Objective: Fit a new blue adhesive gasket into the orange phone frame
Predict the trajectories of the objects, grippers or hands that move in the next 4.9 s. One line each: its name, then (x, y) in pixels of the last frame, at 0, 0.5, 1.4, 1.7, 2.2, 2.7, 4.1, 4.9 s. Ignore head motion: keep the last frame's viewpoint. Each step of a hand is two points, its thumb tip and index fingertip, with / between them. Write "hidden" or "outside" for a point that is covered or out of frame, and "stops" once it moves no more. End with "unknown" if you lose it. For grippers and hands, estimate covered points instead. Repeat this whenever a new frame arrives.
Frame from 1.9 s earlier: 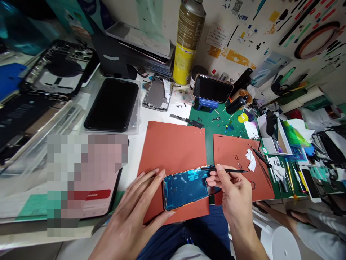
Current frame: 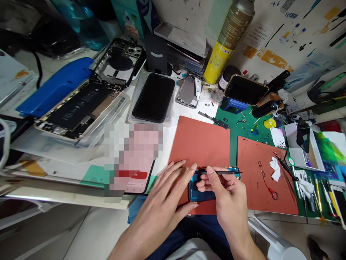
black spudger stick: (219, 173) (217, 179) (220, 197) (222, 200) (238, 200) (257, 199) (272, 211) (251, 186)
right hand: (208, 168)/(205, 170) (207, 174)/(203, 177) (209, 193)/(205, 196) (213, 198)/(208, 199) (231, 198)/(226, 198) (248, 196)/(242, 197) (262, 209)/(258, 204) (242, 184)/(239, 179)

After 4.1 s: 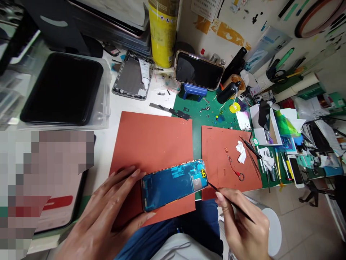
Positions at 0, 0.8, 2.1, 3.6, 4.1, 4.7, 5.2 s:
black spudger stick: (230, 201) (210, 180) (221, 181) (207, 179) (207, 180) (236, 181) (230, 169)
right hand: (222, 201)/(216, 199) (202, 180)/(197, 176) (214, 179)/(211, 174) (205, 192)/(207, 183) (208, 194)/(208, 185) (228, 180)/(225, 176) (223, 166)/(219, 169)

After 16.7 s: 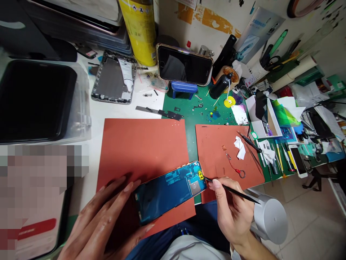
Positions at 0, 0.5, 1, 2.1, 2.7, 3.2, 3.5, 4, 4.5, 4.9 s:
black spudger stick: (233, 191) (234, 191) (233, 191) (232, 205) (232, 199) (232, 199) (230, 197) (217, 205) (201, 213) (187, 224)
right hand: (217, 186)/(213, 184) (218, 187)/(214, 185) (217, 185)/(213, 184) (216, 194)/(214, 200) (215, 190)/(214, 197) (214, 194)/(213, 197) (213, 194)/(211, 197) (199, 201)/(198, 206) (183, 209)/(182, 215) (167, 220)/(167, 228)

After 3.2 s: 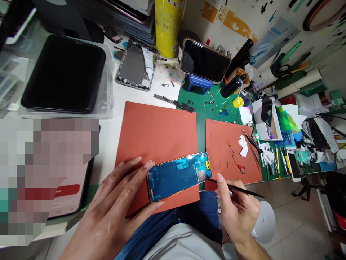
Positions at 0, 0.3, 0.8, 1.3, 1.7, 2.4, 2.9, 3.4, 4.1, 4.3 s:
black spudger stick: (235, 188) (233, 186) (222, 191) (207, 196) (194, 203) (188, 211) (181, 224) (182, 225) stops
left hand: (155, 198)/(152, 165) (155, 198)/(152, 166) (156, 196)/(153, 165) (156, 200)/(152, 167) (153, 204)/(150, 168) (149, 203)/(149, 169) (151, 203)/(148, 167) (153, 203)/(149, 167) stops
right hand: (218, 182)/(217, 185) (217, 183)/(216, 185) (205, 186)/(204, 191) (190, 192)/(189, 197) (176, 199)/(175, 206) (168, 203)/(168, 207) (170, 216)/(159, 216) (171, 217)/(159, 218) (172, 217)/(157, 221) (170, 218)/(157, 221)

